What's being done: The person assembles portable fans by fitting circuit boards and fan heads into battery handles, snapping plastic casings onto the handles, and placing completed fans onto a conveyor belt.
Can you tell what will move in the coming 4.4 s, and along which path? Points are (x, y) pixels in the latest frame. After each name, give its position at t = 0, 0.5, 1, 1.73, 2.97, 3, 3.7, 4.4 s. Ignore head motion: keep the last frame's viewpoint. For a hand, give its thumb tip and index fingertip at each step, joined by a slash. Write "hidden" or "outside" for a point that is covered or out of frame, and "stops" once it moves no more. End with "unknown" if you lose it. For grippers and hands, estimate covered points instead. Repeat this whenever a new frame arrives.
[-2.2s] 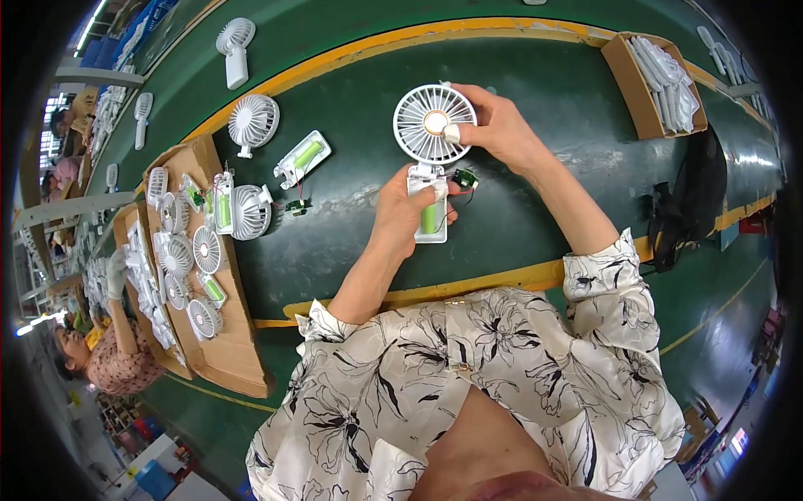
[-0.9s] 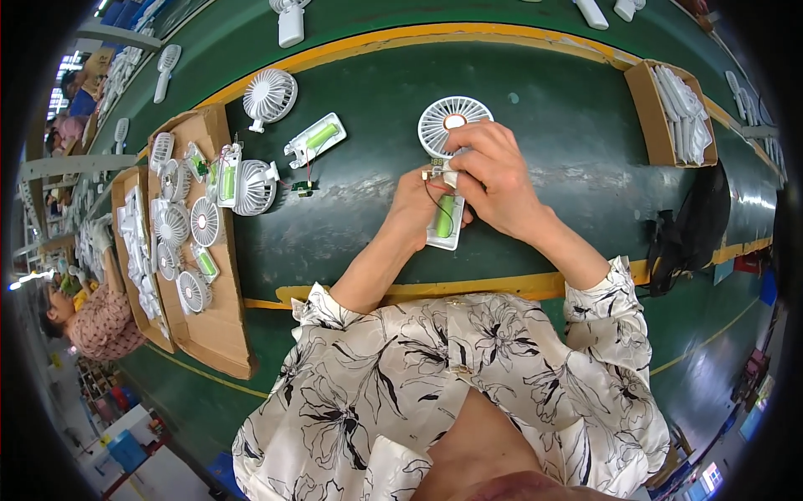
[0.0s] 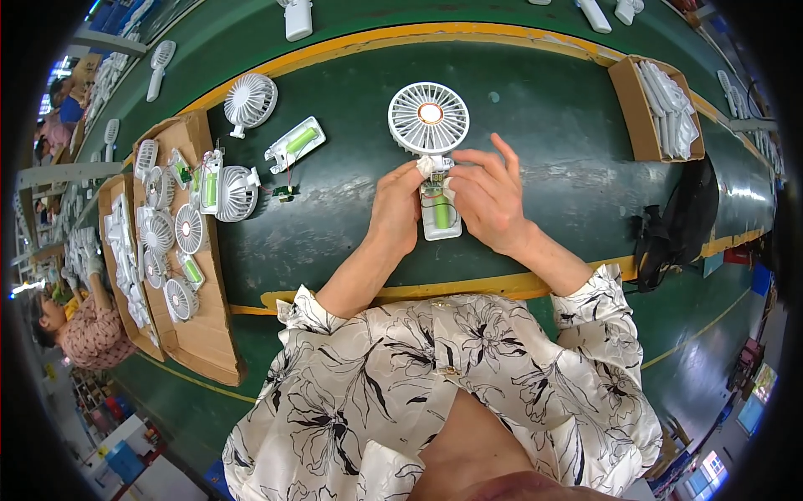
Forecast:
white round fan head: (429, 118) (431, 119) (430, 119) (431, 124) (436, 127) (436, 126) (383, 101) (387, 110)
fan handle with green battery and circuit board: (439, 204) (447, 201) (448, 201) (450, 206) (455, 208) (455, 208) (431, 171) (431, 177)
left hand: (423, 161)/(441, 159) (421, 156)/(444, 154) (422, 155)/(446, 156) (431, 163)/(447, 167) (445, 173)/(458, 175) (447, 175)/(459, 175) (416, 149)/(425, 138) (418, 162)/(425, 144)
right hand: (459, 191)/(458, 186) (473, 166)/(462, 158) (470, 171)/(464, 163) (468, 184)/(463, 174) (469, 184)/(471, 180) (469, 184)/(471, 180) (456, 225)/(460, 173) (472, 214)/(460, 186)

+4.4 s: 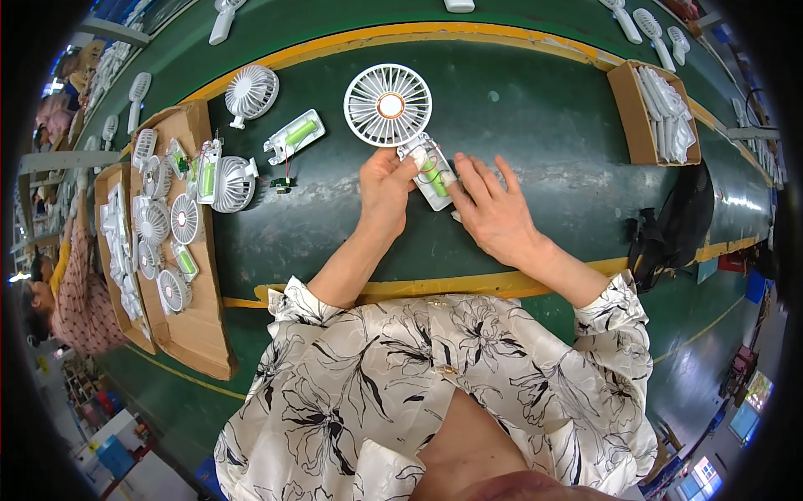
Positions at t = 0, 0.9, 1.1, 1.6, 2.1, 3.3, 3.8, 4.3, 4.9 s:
white round fan head: (388, 105) (426, 111) (426, 125) (429, 122) (428, 125) (435, 131) (422, 128) (432, 129) (432, 129)
fan handle with green battery and circuit board: (429, 173) (443, 192) (442, 205) (440, 200) (437, 205) (448, 207) stops
white plastic handle casing: hidden hidden hidden hidden hidden (575, 120) (466, 149) (492, 163) (468, 201)
left hand: (417, 157)/(424, 141) (436, 167)/(446, 161) (432, 180)/(438, 169) (434, 177)/(444, 170) (432, 179)/(443, 174) (445, 183)/(452, 179) (441, 180)/(451, 175) (443, 180)/(455, 175) (430, 159)/(455, 168)
right hand: (468, 211)/(458, 183) (481, 206)/(472, 164) (469, 200)/(458, 162) (548, 156)/(550, 122) (632, 120)/(640, 119) (581, 150)/(595, 107) (478, 180)/(479, 140) (500, 184)/(500, 150) (472, 226)/(485, 186)

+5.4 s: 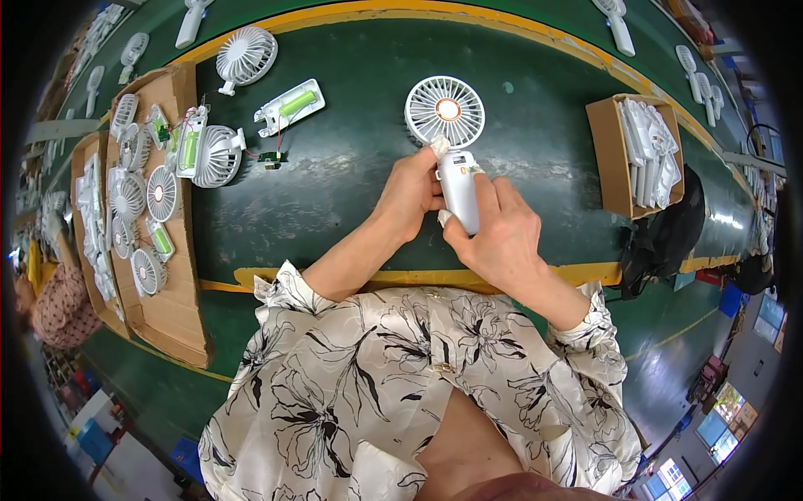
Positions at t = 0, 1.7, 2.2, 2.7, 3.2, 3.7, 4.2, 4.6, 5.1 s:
white round fan head: (444, 113) (449, 93) (450, 98) (425, 91) outside outside stops
fan handle with green battery and circuit board: (453, 193) (467, 188) (470, 189) (466, 177) outside outside stops
white plastic handle casing: (462, 190) (470, 187) (471, 189) (464, 178) outside outside stops
small cardboard box: (635, 155) (635, 155) (635, 155) (635, 155) (635, 155) (635, 155) (605, 136) (595, 127) (686, 145)
pile of white plastic casings: (650, 153) (650, 153) (650, 153) (650, 153) (650, 153) (650, 153) (609, 132) (596, 127) (644, 123)
left hand: (437, 141)/(461, 156) (449, 152)/(461, 141) (458, 175)/(463, 143) (437, 179)/(462, 126) (453, 175)/(462, 158) (446, 164)/(457, 150) (519, 140)/(509, 117) (567, 101)/(541, 77) (676, 136)/(667, 113)
right hand: (459, 219)/(479, 185) (450, 193)/(452, 181) (452, 197)/(446, 178) (456, 195)/(468, 167) (460, 19)/(477, 1) (666, 105)/(672, 97) (651, 163)/(649, 160) (638, 164)/(632, 156) (699, 157)/(723, 153)

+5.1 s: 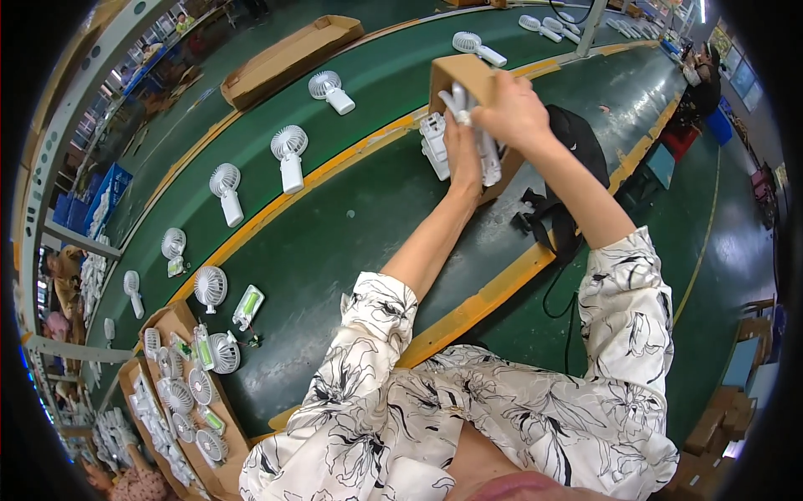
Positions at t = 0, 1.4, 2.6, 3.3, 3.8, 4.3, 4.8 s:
small cardboard box: (470, 119) (488, 96) (266, 155) (96, 272) hidden hidden hidden
pile of white plastic casings: (452, 138) (414, 195) stops
left hand: (463, 122)/(457, 112) (344, 227)/(321, 209) (305, 299)/(300, 290) (309, 311)/(308, 304) (309, 311)/(307, 303) (305, 313)/(307, 305) (295, 306)/(300, 297)
right hand: (484, 112)/(503, 80) (506, 115)/(531, 74) (336, 97)/(326, 28) (90, 253)/(82, 226) (140, 249)/(121, 232) (230, 212)/(217, 178) (396, 301)/(380, 271)

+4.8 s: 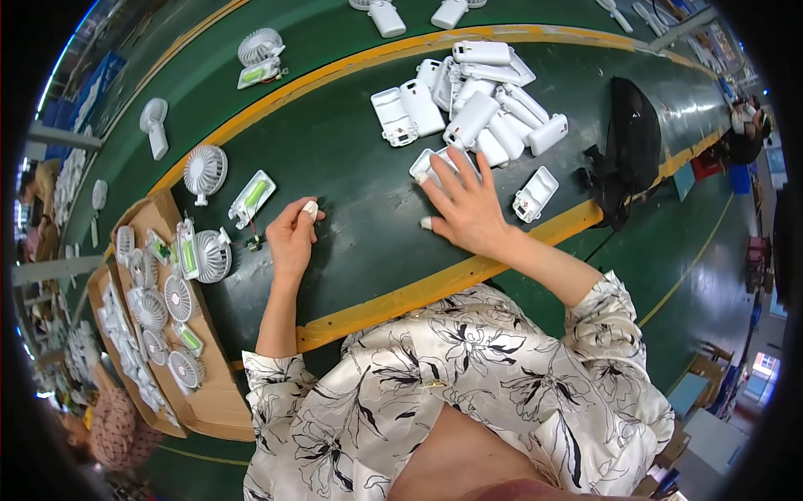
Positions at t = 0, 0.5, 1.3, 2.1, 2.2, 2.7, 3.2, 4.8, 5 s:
white round fan head: (260, 48) (260, 48) (303, 59) (317, 136) (322, 130) (358, 142) (370, 146) (371, 169) (372, 169)
fan handle with green battery and circuit board: (258, 74) (270, 74) (293, 113) (334, 214) (333, 212) (363, 235) (356, 229) (374, 257) (376, 257)
left hand: (307, 210)/(314, 200) (266, 90)/(258, 77) (307, 123)/(281, 106) (335, 225)/(311, 213) (334, 223)/(314, 214) (365, 225)/(367, 209) (358, 220)/(356, 199) (364, 216)/(376, 214) (371, 217)/(381, 220)
right hand: (436, 223)/(429, 184) (466, 160)/(465, 129) (382, 181)/(372, 148) (314, 167)/(314, 108) (311, 159)/(322, 99) (382, 127)/(356, 129) (395, 158)/(376, 148) (368, 228)/(355, 219) (368, 215)/(358, 209)

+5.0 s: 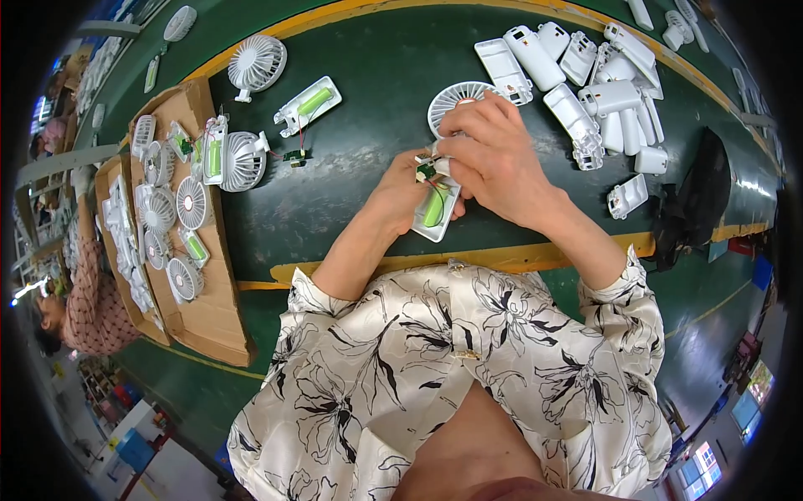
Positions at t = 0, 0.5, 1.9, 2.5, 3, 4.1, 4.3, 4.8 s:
white round fan head: (465, 110) (467, 116) (443, 108) stops
fan handle with green battery and circuit board: (435, 205) (437, 206) (454, 198) (455, 200) stops
left hand: (452, 164)/(462, 171) (449, 162)/(462, 171) (433, 145)/(457, 150) (437, 149)/(456, 157) (451, 164)/(462, 169) (449, 173)/(460, 164) (450, 174)/(461, 170) (452, 169)/(461, 162)
right hand: (456, 162)/(449, 152) (467, 179)/(461, 171) (490, 163)/(478, 153) (490, 168)/(474, 156) (479, 187)/(477, 173) (474, 189)/(468, 171) (473, 187)/(468, 173) (476, 180)/(470, 167)

